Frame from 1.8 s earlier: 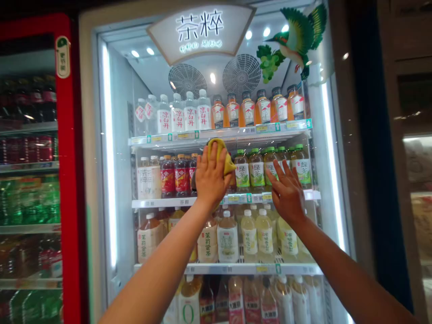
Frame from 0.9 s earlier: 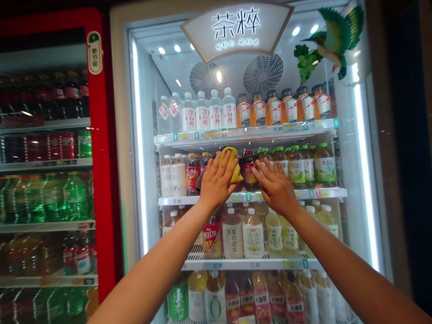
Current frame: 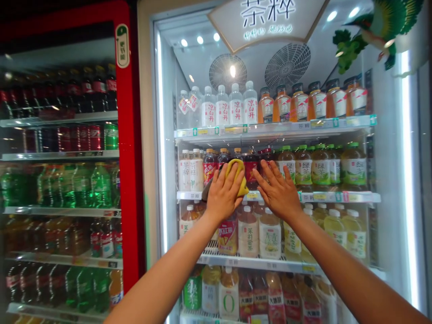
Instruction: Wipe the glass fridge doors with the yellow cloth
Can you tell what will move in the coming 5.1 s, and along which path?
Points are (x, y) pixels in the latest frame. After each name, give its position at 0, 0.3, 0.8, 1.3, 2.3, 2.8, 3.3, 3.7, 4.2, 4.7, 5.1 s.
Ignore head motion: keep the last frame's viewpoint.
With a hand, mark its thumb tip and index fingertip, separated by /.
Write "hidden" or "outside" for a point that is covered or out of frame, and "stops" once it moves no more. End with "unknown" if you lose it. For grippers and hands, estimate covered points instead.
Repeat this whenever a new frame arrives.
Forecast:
yellow cleaning cloth: (234, 176) (196, 150) (183, 168) (174, 171) (223, 132) (182, 141) (162, 152) (155, 140) (155, 155) (164, 212) (168, 238)
left hand: (239, 191)/(240, 168) (212, 165)/(202, 145) (197, 182)/(190, 162) (186, 186)/(180, 166) (235, 152)/(235, 128) (200, 154)/(189, 133) (179, 162)/(168, 143) (169, 148)/(156, 130) (167, 167)/(157, 147) (173, 230)/(168, 207) (175, 254)/(173, 230)
right hand: (258, 187)/(251, 170) (258, 187)/(252, 170) (260, 189)/(253, 173) (260, 189)/(253, 173) (260, 185)/(252, 169) (261, 187)/(253, 172) (210, 177)/(202, 165) (208, 181)/(200, 166) (209, 181)/(201, 166) (210, 181)/(204, 166) (208, 181)/(206, 165)

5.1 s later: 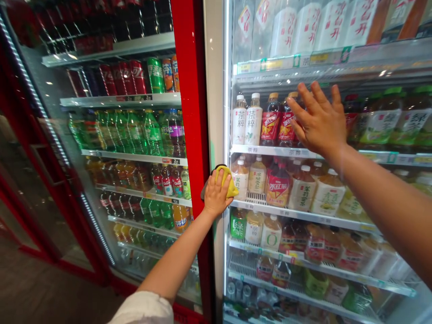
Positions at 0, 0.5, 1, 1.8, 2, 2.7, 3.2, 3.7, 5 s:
yellow cleaning cloth: (223, 181) (219, 86) (246, 46) (245, 31) outside (335, 23) outside outside (294, 117)
left hand: (230, 195)/(230, 174) (231, 102)/(224, 73) (255, 76)/(257, 41) (259, 54)/(258, 19) (289, 20)/outside (332, 56)/(356, 9) (408, 2)/outside outside (300, 138)/(314, 105)
right hand: (288, 122)/(286, 101) (286, 122)/(281, 99) (285, 119)/(279, 99) (307, 120)/(292, 107) (332, 117)/(317, 102) (367, 136)/(362, 117) (369, 134)/(364, 115) (367, 135)/(364, 114) (371, 139)/(382, 117)

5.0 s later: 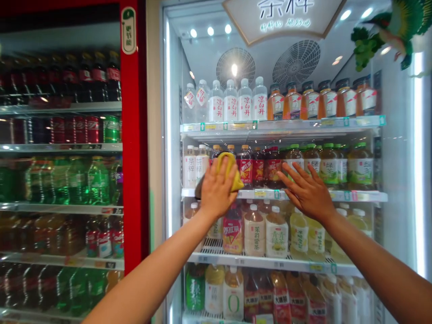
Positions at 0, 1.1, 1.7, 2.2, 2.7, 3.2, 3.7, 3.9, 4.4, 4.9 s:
yellow cleaning cloth: (226, 171) (215, 116) (304, 88) (362, 87) (401, 83) outside outside outside outside (423, 101)
left hand: (236, 187)/(236, 163) (231, 126)/(218, 107) (323, 96)/(315, 75) (383, 99)/(379, 75) (424, 96)/(421, 72) outside outside outside outside outside
right hand: (286, 188)/(280, 173) (297, 165)/(285, 153) (358, 131)/(348, 116) (414, 128)/(402, 110) outside/(426, 110) outside outside outside outside outside

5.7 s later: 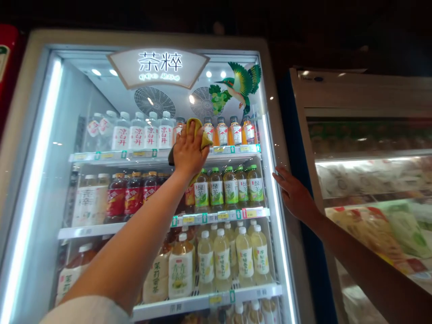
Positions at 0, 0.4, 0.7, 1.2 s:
yellow cleaning cloth: (193, 137) (145, 180) (220, 178) (142, 194)
left hand: (209, 145)/(203, 127) (164, 179)/(149, 162) (231, 193)/(227, 171) (165, 197)/(152, 179)
right hand: (284, 188)/(269, 173) (281, 201)/(270, 184) (284, 201)/(271, 184) (287, 202)/(272, 185)

